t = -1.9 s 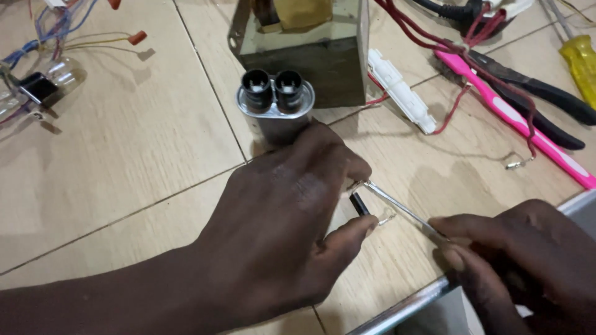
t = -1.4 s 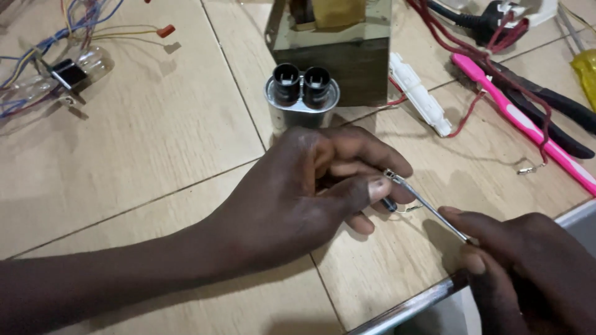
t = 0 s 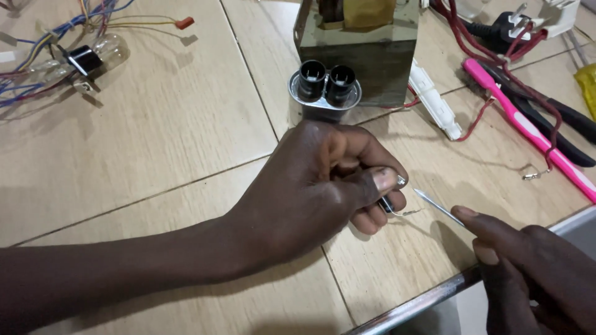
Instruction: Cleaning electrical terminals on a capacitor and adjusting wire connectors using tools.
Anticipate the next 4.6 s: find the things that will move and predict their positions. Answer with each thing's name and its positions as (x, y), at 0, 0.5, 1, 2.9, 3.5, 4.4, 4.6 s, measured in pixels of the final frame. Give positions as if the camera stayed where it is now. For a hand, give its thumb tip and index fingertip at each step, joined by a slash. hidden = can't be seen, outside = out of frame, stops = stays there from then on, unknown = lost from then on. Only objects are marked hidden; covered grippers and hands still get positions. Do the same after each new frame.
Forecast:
small black diode with metal terminals: (386, 204) (395, 206) (385, 211) (377, 205) (367, 203) (361, 213) (354, 210)
thin metal screwdriver shaft: (441, 208) (432, 203) (430, 206) hidden (409, 197) (467, 246) (466, 250)
left hand: (395, 177)/(404, 195) (401, 182)/(416, 194) (392, 187)/(409, 201) (382, 169)/(388, 204) (369, 164)/(377, 194) (379, 195)/(395, 194) (352, 201)/(387, 170)
right hand: (482, 236)/(456, 214) (473, 232)/(449, 209) (476, 232)/(443, 212) unknown

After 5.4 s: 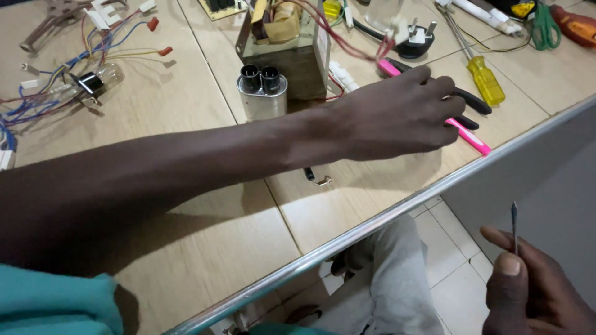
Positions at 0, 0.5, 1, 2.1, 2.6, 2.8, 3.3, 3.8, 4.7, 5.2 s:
thin metal screwdriver shaft: (515, 228) (472, 213) (430, 204) (408, 182) (401, 180) (400, 179) (402, 191) (403, 200) (410, 209) (408, 201)
red wires with white connector: (375, 58) (337, 100) (318, 120) (315, 105) (314, 106) (313, 104) (313, 101) (317, 101) (324, 94) (321, 99)
left hand: (422, 125)/(443, 123) (374, 161)/(383, 171) (361, 186)/(398, 174) (331, 165)/(355, 178) (335, 170)/(347, 183) (344, 170)/(348, 182) (342, 167)/(344, 181) (349, 168)/(349, 181) (372, 172)/(361, 179) (358, 180)/(360, 184)
right hand: (504, 248)/(487, 229) (477, 237)/(459, 217) (441, 222)/(440, 204) (440, 199)/(423, 186) (434, 189)/(414, 181) (435, 191)/(415, 182) unknown

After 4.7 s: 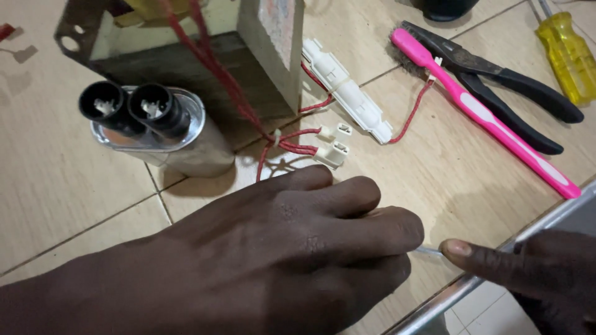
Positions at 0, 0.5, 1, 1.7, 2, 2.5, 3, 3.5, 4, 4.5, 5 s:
thin metal screwdriver shaft: (429, 250) (429, 249) (428, 247) (417, 243) (414, 236) (430, 242) (420, 241) (420, 240) (417, 228) (416, 182) (414, 117)
red wires with white connector: (276, 139) (276, 137) (277, 137) (278, 130) (277, 133) (279, 135) (273, 134) (268, 135) (260, 132) (282, 146) (288, 138)
left hand: (383, 272)/(361, 277) (356, 267)/(360, 282) (343, 240)/(352, 275) (332, 253)/(359, 270) (340, 249)/(362, 269) (330, 241)/(353, 269) (327, 238)/(352, 274) (333, 255)/(342, 294) (336, 253)/(363, 264) (361, 272)/(382, 274) (356, 269)/(393, 250)

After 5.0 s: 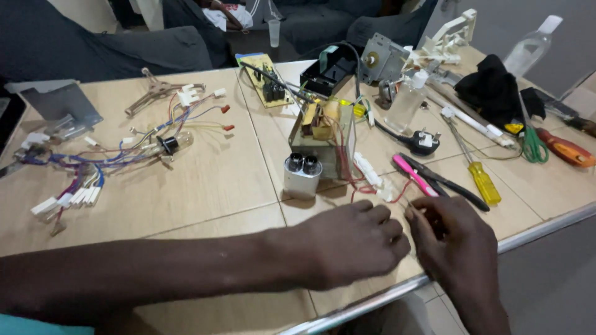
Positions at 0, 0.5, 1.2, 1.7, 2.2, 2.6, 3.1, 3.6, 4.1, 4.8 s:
thin metal screwdriver shaft: (402, 194) (407, 209) (399, 198) hidden hidden hidden hidden hidden hidden (417, 220)
silver capacitor: (302, 177) (302, 177) (293, 175) (297, 186) (307, 200) (306, 204) (308, 203) (304, 205) (312, 201) (317, 202)
red wires with white connector: (355, 185) (363, 191) (357, 182) (354, 177) (362, 134) (341, 142) (326, 157) (303, 162) stops
left hand: (373, 251)/(391, 245) (323, 124)/(318, 124) (314, 188)/(287, 162) (319, 201)/(296, 171) (327, 221)/(312, 185) (322, 222)/(316, 188) (326, 220)/(311, 191) (321, 220)/(322, 186) (321, 217)/(324, 190) (316, 215)/(331, 185)
right hand: (414, 218)/(415, 210) (429, 208)/(425, 203) (390, 238)/(392, 233) (403, 232)/(397, 231) (400, 189)/(395, 192) (337, 176)/(347, 166) (339, 184)/(341, 178) (314, 188)/(322, 183) (330, 185)/(327, 178) (327, 193)/(329, 190)

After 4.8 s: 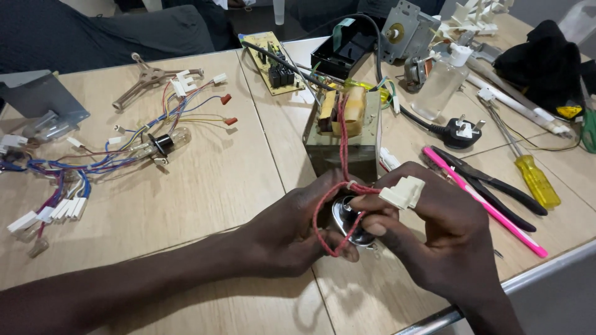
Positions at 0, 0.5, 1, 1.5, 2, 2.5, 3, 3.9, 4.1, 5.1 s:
small black diode with metal terminals: hidden hidden hidden hidden hidden hidden hidden (417, 192) (428, 191) (403, 53)
silver capacitor: (352, 221) (353, 221) (354, 221) (354, 222) (354, 220) (354, 222) (349, 218) (347, 229) stops
red wires with white connector: (349, 185) (353, 186) (357, 183) (342, 187) (359, 178) (343, 187) (347, 187) (367, 189) stops
left hand: (353, 242)/(370, 202) (358, 248)/(371, 198) (359, 254)/(376, 194) (361, 247)/(375, 199) (360, 253)/(364, 206) (359, 254)/(373, 193) (359, 251)/(361, 209) (362, 254)/(345, 194) (317, 217)/(305, 182) (364, 78)/(406, 49)
right hand: (371, 217)/(370, 210) (367, 211)/(359, 205) (371, 210)/(368, 200) (362, 205)/(360, 205) (371, 208)/(365, 205) (362, 209)/(366, 217) (428, 186)/(416, 190) (427, 198)/(427, 205) (436, 199)/(437, 205) (409, 61)/(416, 62)

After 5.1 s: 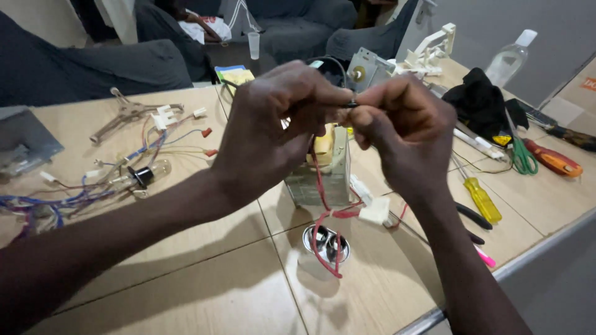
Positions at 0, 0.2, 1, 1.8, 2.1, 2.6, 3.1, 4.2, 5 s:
small black diode with metal terminals: (351, 103) (357, 114) (355, 116) (379, 120) (379, 125) (382, 111) (395, 138) (401, 144) (415, 183)
black-handled pliers: (470, 219) (470, 219) (470, 219) (434, 206) (462, 197) (507, 217) (425, 242) (428, 247) (413, 263)
left hand: (322, 121)/(352, 101) (339, 111)/(356, 117) (362, 127)/(357, 121) (373, 123)/(378, 112) (371, 133)/(373, 131) (375, 111)/(368, 145) (384, 146)/(388, 170) (391, 158)/(401, 176) (417, 183)/(401, 197)
right hand: (357, 108)/(364, 108) (364, 113)/(364, 114) (353, 123)/(358, 127) (451, 217)/(444, 204) (490, 217)/(468, 189) (504, 233)/(458, 207) (422, 273)/(367, 235) (442, 286)/(366, 244) (424, 297)/(375, 306)

